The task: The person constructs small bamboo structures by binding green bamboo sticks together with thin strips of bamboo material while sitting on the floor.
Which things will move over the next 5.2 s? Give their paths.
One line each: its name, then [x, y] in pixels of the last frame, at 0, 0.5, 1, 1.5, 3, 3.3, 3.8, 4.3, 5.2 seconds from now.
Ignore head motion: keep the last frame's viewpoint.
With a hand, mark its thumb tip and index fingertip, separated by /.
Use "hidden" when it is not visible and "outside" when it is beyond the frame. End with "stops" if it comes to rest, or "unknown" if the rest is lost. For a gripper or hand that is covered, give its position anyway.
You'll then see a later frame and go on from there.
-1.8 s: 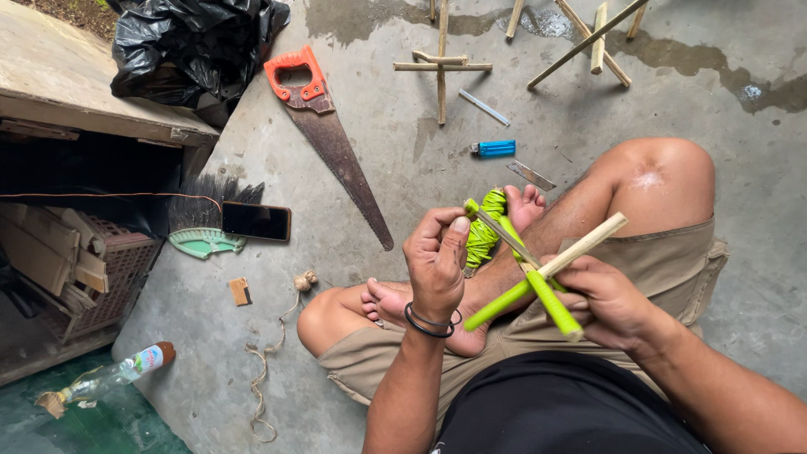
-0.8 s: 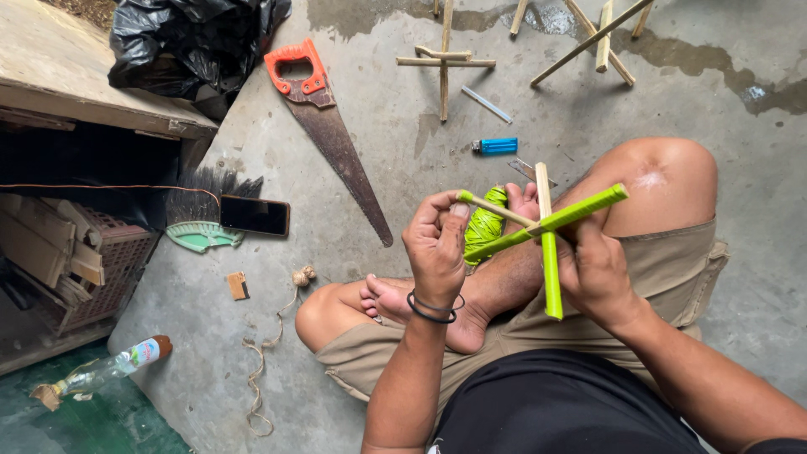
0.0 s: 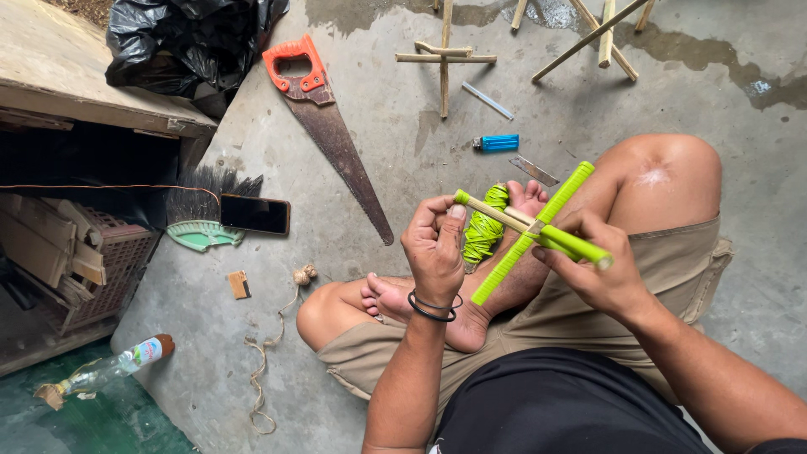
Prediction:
bamboo stick cross wrapped in green strip: [535, 231] [524, 229] [521, 255] [517, 256] [543, 266] [557, 246] [543, 260] [526, 273] [512, 283]
left hand: [457, 208]/[460, 202] [459, 206]/[460, 204] [457, 214]/[458, 211] [449, 217]/[451, 215] [504, 223]/[503, 222] [504, 235]/[506, 224] [269, 189]/[230, 122] [247, 214]/[228, 160] [218, 182]/[241, 181]
right hand: [543, 251]/[553, 237] [543, 242]/[547, 236] [551, 254]/[543, 267] [551, 259]/[540, 267] [528, 241]/[521, 210] [510, 237]/[502, 220] [529, 228]/[522, 220] [512, 240]/[502, 236] [499, 252]/[489, 247]

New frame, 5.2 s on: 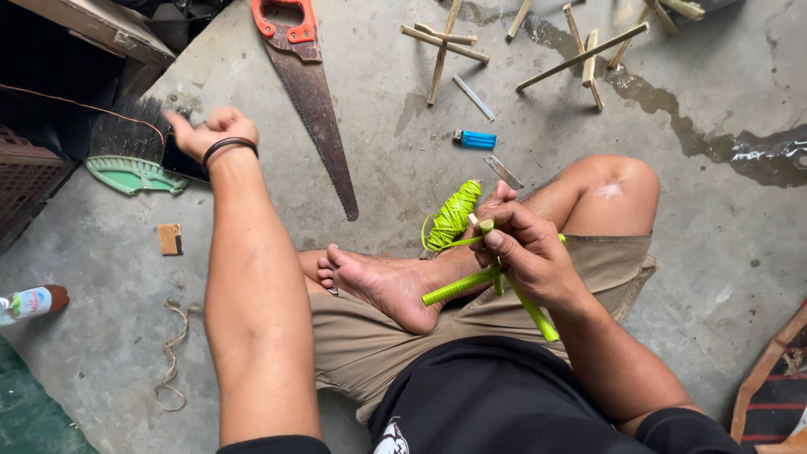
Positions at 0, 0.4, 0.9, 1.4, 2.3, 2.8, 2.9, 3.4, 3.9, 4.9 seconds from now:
bamboo stick cross wrapped in green strip: [499, 267] [492, 267] [493, 259] [484, 268] [474, 247] [483, 214] [491, 211] [498, 217] [491, 224] [499, 220]
left hand: [153, 107]/[185, 113] [258, 45]/[244, 80] [478, 248]/[460, 213] [465, 241]/[449, 224] [430, 199]/[432, 197] [414, 183]/[418, 184] [417, 185]/[422, 185] [425, 189]/[433, 178] [430, 188]/[436, 181] [437, 185]/[445, 174]
right hand: [492, 237]/[481, 231] [485, 240]/[476, 236] [465, 234]/[460, 226] [469, 229]/[463, 224] [504, 215]/[508, 197] [490, 232]/[496, 219] [498, 229]/[506, 218] [502, 232]/[504, 218] [505, 232]/[505, 247] [515, 231]/[515, 218]

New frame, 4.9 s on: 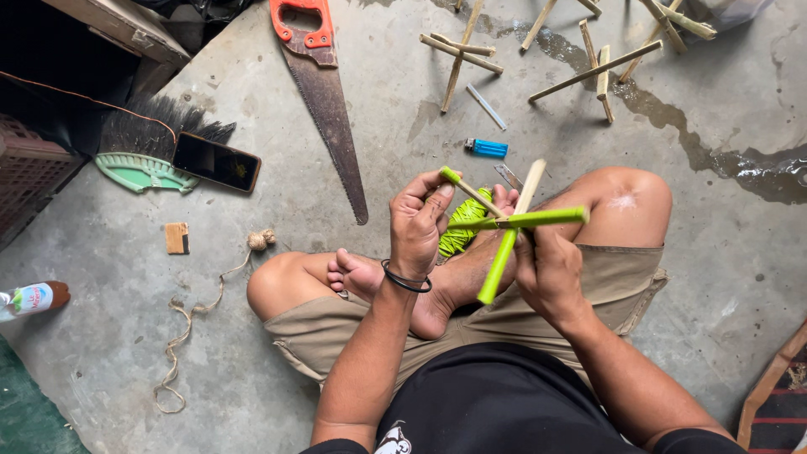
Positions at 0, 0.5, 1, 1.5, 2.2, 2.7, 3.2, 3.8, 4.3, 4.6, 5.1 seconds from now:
bamboo stick cross wrapped in green strip: [507, 223] [531, 213] [525, 224] [519, 242] [523, 225] [549, 214] [530, 223] [523, 243] [519, 235] [525, 228] [538, 232]
left hand: [447, 188]/[455, 177] [456, 187]/[464, 175] [468, 185]/[476, 178] [473, 184]/[483, 180] [466, 183]/[477, 175] [482, 187]/[489, 179] [482, 187]/[490, 180] [476, 189]/[490, 180] [477, 189]/[485, 182] [470, 189]/[477, 191] [478, 196]/[490, 201]
right hand: [521, 236]/[522, 223] [543, 227]/[551, 223] [544, 239]/[534, 244] [540, 245]/[526, 260] [529, 245]/[524, 238] [547, 227]/[565, 218] [547, 241]/[545, 236] [540, 246]/[526, 246] [532, 246]/[532, 237] [533, 240]/[525, 238] [558, 246]/[539, 258]

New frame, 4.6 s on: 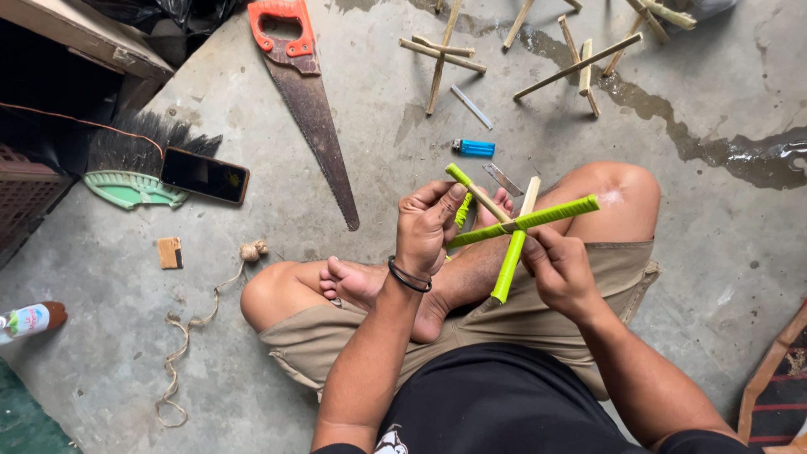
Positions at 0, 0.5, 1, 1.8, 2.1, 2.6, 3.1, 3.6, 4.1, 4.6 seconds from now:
bamboo stick cross wrapped in green strip: [516, 226] [528, 229] [521, 238] [487, 198] [477, 195] [496, 204] [516, 207] [529, 209] [517, 228] [503, 241]
bundle of green strip: [463, 211] [463, 211] [455, 211] [443, 212] [424, 234] [420, 237] [444, 216] [442, 230] hidden hidden
left hand: [459, 189]/[466, 190] [466, 196]/[479, 200] [469, 196]/[481, 187] [440, 171]/[449, 169] [418, 162]/[418, 163] [435, 162]/[440, 161] [444, 181]/[449, 186] [458, 191]/[464, 188] [470, 194]/[480, 187] [463, 195]/[478, 185]
right hand: [525, 237]/[517, 235] [550, 242]/[531, 254] [541, 247]/[528, 272] [511, 214]/[512, 200] [504, 199]/[518, 196] [527, 201]/[537, 196] [526, 221]/[528, 215] [544, 222]/[547, 220] [534, 250]/[524, 246] [532, 243]/[513, 260]

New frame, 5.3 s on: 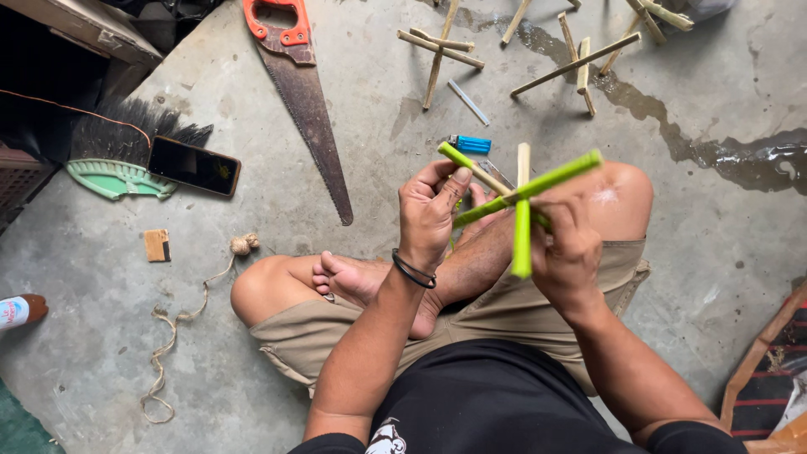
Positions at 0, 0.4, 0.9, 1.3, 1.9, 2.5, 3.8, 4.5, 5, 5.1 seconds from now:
bamboo stick cross wrapped in green strip: [517, 197] [536, 194] [552, 200] [536, 228] [535, 246] [576, 216] [536, 242] [534, 243] [531, 233] [528, 231]
left hand: [466, 174]/[475, 168] [470, 178]/[479, 172] [493, 179]/[503, 177] [498, 187]/[506, 184] [498, 197]/[511, 189] [516, 193]/[528, 183] [505, 198]/[512, 190] [510, 199]/[520, 191] [503, 195]/[503, 187] [498, 193]/[503, 189]
right hand: [526, 224]/[531, 205] [557, 211]/[559, 195] [576, 222]/[577, 217] [578, 233]/[551, 249] [554, 247]/[541, 258] [581, 226]/[582, 212] [569, 244]/[548, 250] [556, 260]/[551, 229] [540, 242]/[537, 225] [538, 239]/[537, 225]

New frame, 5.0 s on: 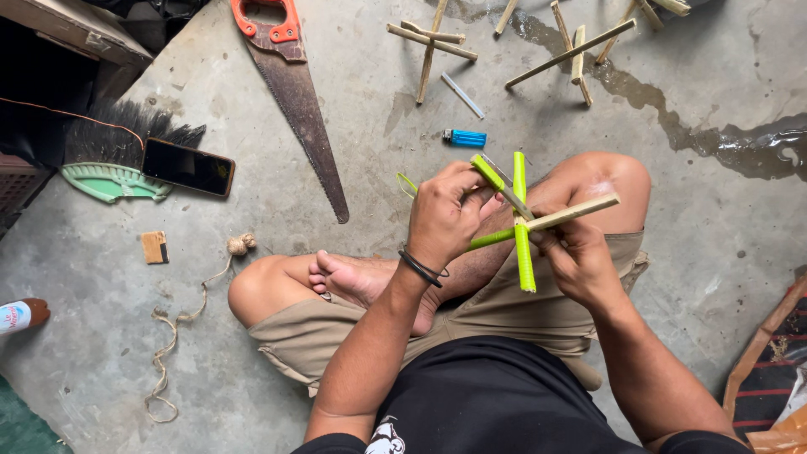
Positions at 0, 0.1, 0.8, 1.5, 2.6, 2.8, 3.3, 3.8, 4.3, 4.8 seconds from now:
bamboo stick cross wrapped in green strip: [523, 226] [521, 224] [522, 218] [515, 222] [511, 229] [512, 235] [514, 211] [509, 242] [518, 217] [540, 224]
left hand: [492, 190]/[493, 182] [488, 188]/[493, 183] [482, 194]/[487, 188] [473, 208]/[473, 195] [466, 200]/[479, 192] [465, 204]/[479, 190] [475, 195]/[483, 186] [473, 202]/[486, 186] [472, 194]/[487, 187] [497, 207]/[512, 194]
right hand: [534, 233]/[530, 216] [532, 231]/[530, 217] [528, 235]/[534, 228] [519, 242]/[524, 237] [529, 242]/[518, 250] [536, 242]/[526, 261] [527, 227]/[535, 216] [539, 238]/[522, 252] [529, 235]/[531, 228] [568, 238]/[544, 241]

